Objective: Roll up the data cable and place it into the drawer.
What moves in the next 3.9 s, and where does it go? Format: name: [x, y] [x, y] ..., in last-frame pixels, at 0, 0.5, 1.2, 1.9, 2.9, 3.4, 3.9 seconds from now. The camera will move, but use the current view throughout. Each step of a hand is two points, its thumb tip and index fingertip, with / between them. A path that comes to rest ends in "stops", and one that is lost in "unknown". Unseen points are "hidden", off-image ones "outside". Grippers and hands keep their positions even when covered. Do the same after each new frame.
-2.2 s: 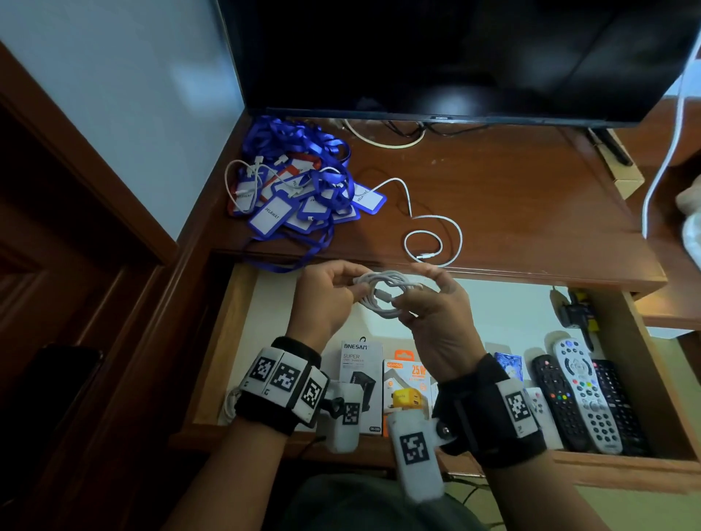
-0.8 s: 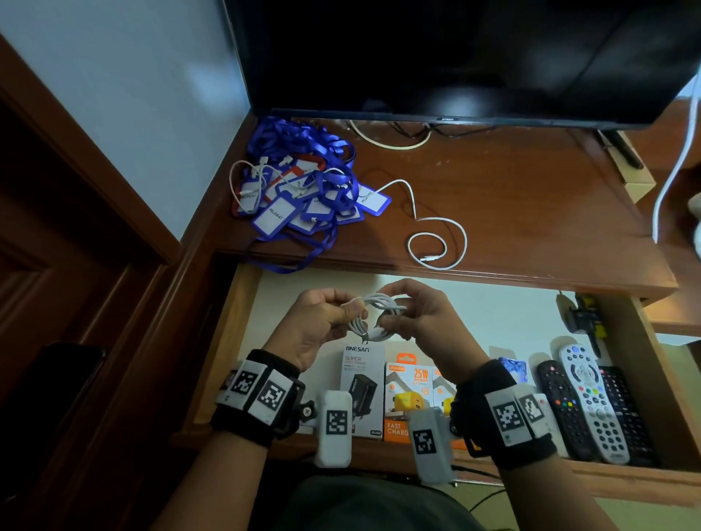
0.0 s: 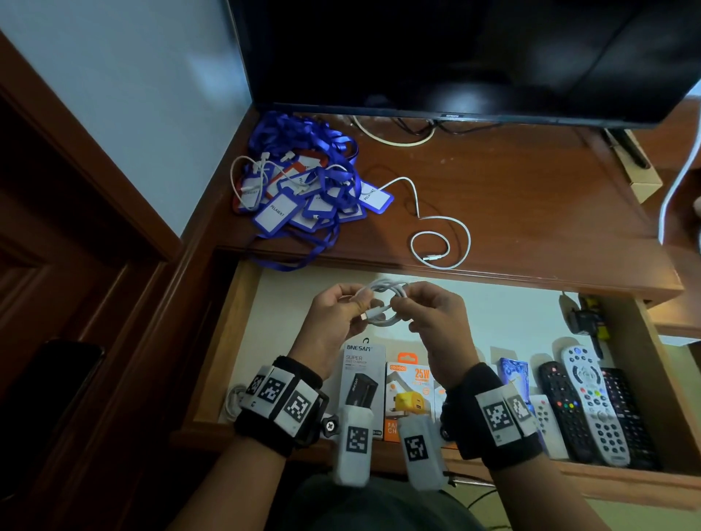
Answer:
coiled white data cable: [382, 302] [369, 309] [370, 300] [351, 306] [321, 348] [267, 361] hidden
left hand: [369, 291]/[372, 290] [368, 293]/[368, 292] [386, 295]/[375, 288] [359, 294]/[357, 288] [324, 347]/[321, 340] [259, 353]/[262, 354] [262, 363]/[259, 355]
right hand: [392, 301]/[395, 307] [385, 292]/[400, 301] [396, 291]/[391, 302] [375, 304]/[368, 307] [393, 306]/[396, 307] [428, 290]/[428, 251] [444, 283]/[430, 260]

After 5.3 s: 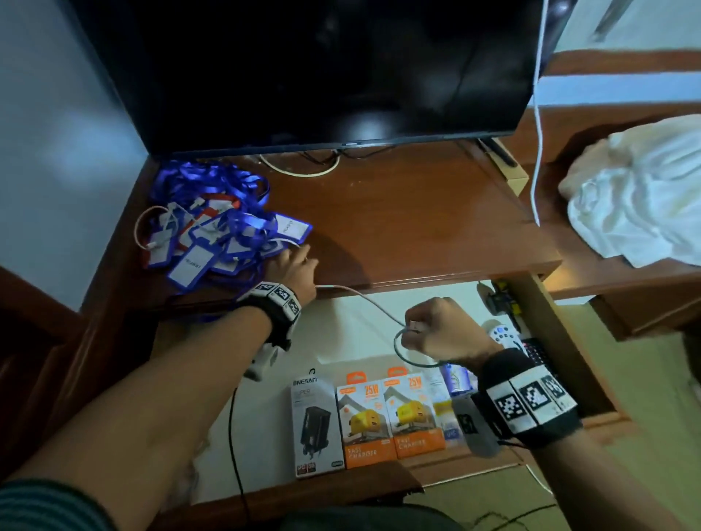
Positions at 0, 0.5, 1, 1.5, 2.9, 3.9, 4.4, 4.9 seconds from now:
long white data cable: [367, 299] [357, 308] [354, 302] [364, 223] [370, 264] [357, 284] [330, 315] [322, 310]
left hand: [307, 284]/[316, 263] [270, 242]/[274, 238] [266, 256]/[268, 257] [246, 142]/[258, 155] [287, 304]/[289, 312] [269, 317]/[268, 321] [225, 289]/[235, 289] [294, 292]/[302, 296]
right hand: [406, 336]/[432, 340] [461, 339]/[459, 342] [456, 331]/[455, 337] [412, 348]/[420, 313] [433, 257]/[454, 257] [409, 282]/[425, 280] [399, 318]/[401, 288] [316, 355]/[322, 342]

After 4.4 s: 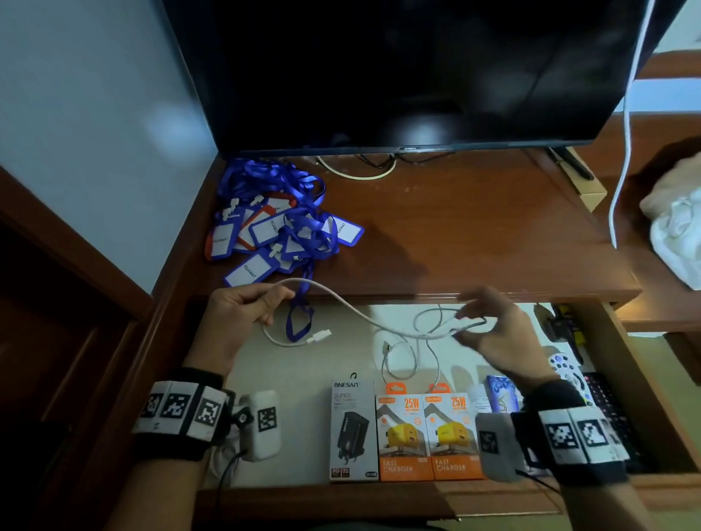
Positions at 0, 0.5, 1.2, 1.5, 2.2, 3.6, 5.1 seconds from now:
long white data cable: [383, 326] [376, 322] [393, 292] [352, 306] [373, 317] [338, 301] [335, 274]
left hand: [282, 289]/[291, 290] [348, 299]/[356, 304] [257, 283]/[290, 292] [268, 273]/[299, 269] [337, 302]/[352, 345] [261, 275]/[256, 298] [287, 257]/[310, 257]
right hand: [451, 336]/[457, 305] [364, 364]/[371, 352] [449, 310]/[463, 312] [395, 347]/[405, 358] [400, 311]/[403, 336] [393, 335]/[405, 337] [369, 344]/[383, 369]

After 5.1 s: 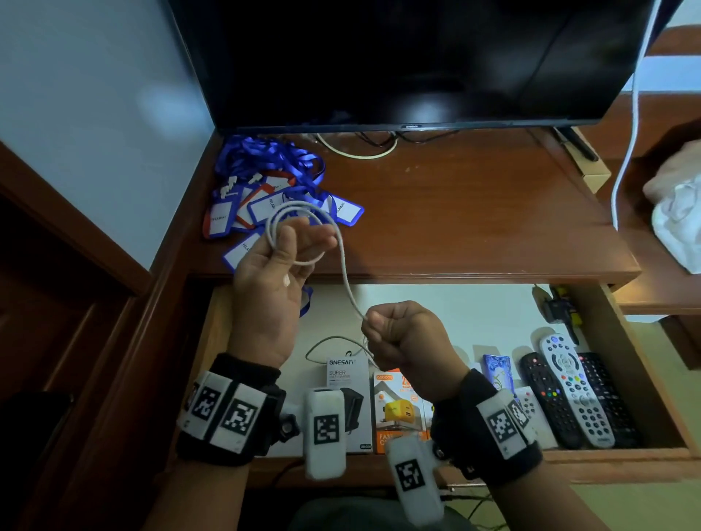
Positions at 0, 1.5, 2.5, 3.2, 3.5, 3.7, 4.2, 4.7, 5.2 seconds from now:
long white data cable: [334, 246] [340, 324] [306, 255] [282, 222] [275, 217] [290, 227] [295, 250] [293, 240] [300, 262]
left hand: [286, 228]/[309, 228] [331, 268]/[344, 296] [246, 229]/[252, 253] [197, 209]/[215, 226] [204, 204]/[226, 227] [234, 220]/[253, 243] [249, 241]/[268, 260] [238, 245]/[251, 257] [264, 243]/[295, 255]
right hand: [368, 317]/[381, 341] [351, 322]/[361, 345] [352, 319]/[367, 326] [341, 300]/[360, 303] [357, 296]/[364, 298] [348, 294]/[358, 293] [361, 297]/[373, 295] [397, 324]/[411, 330] [355, 395]/[366, 411]

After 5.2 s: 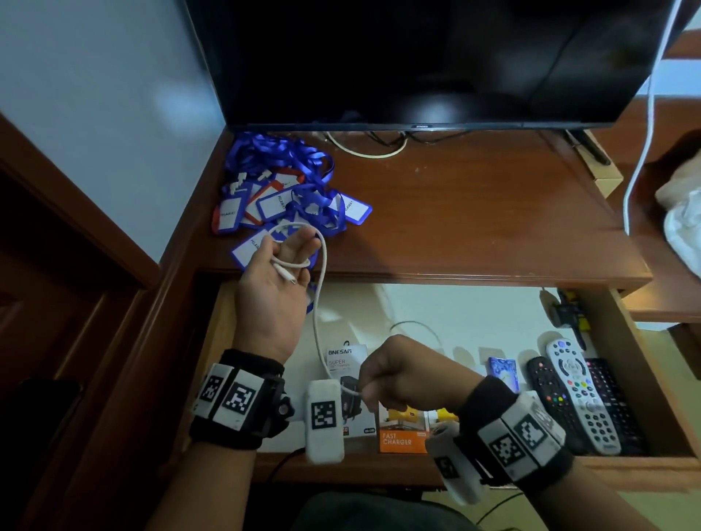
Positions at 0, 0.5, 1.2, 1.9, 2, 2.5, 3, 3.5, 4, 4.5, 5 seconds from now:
long white data cable: [310, 257] [372, 310] [405, 317] [324, 255] [309, 247] [315, 255] [353, 298] [376, 313] [367, 314] [315, 254] [336, 297]
left hand: [275, 237]/[306, 249] [349, 281]/[382, 313] [389, 310]/[385, 348] [275, 240]/[280, 263] [254, 234]/[260, 258] [280, 229]/[306, 244] [348, 282]/[363, 306] [360, 293]/[371, 329] [355, 288]/[350, 322] [275, 240]/[287, 253] [339, 280]/[352, 297]
right hand: [361, 392]/[372, 407] [405, 337]/[413, 361] [441, 264]/[455, 264] [397, 294]/[412, 314] [404, 300]/[417, 305] [359, 335]/[365, 351] [381, 298]/[387, 325] [408, 275]/[401, 300] [400, 284]/[400, 311] [367, 320]/[382, 326] [361, 323]/[362, 336]

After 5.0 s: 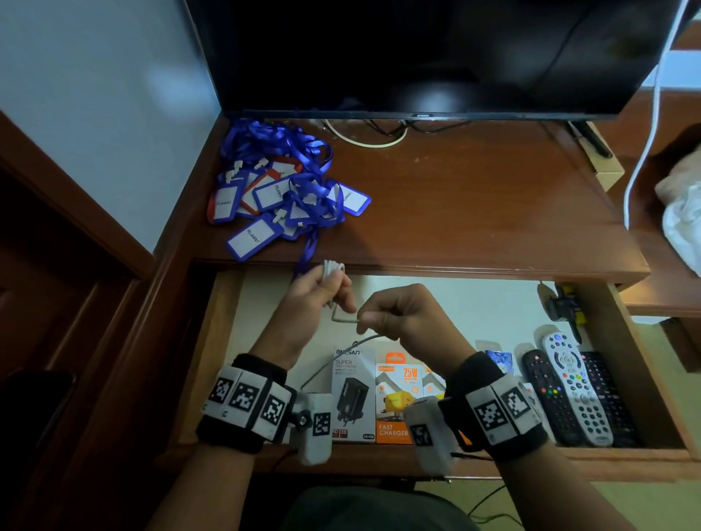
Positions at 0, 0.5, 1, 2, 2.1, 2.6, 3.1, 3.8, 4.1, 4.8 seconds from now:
long white data cable: [334, 290] [365, 304] [312, 248] [366, 314] [367, 317] [323, 276] [323, 290] [387, 337] [378, 310] [312, 244]
left hand: [337, 272]/[351, 290] [357, 282]/[368, 313] [271, 228]/[288, 251] [367, 292]/[377, 324] [372, 295]/[379, 327] [303, 251]/[316, 271] [325, 280]/[339, 290] [379, 323]/[393, 346] [349, 285]/[370, 307] [307, 236]/[324, 245]
right hand: [360, 316]/[361, 329] [382, 284]/[389, 303] [345, 313]/[363, 322] [393, 285]/[397, 307] [396, 284]/[398, 305] [393, 323]/[391, 335] [360, 361]/[371, 374] [415, 294]/[414, 323] [391, 326]/[407, 337] [365, 341]/[379, 349]

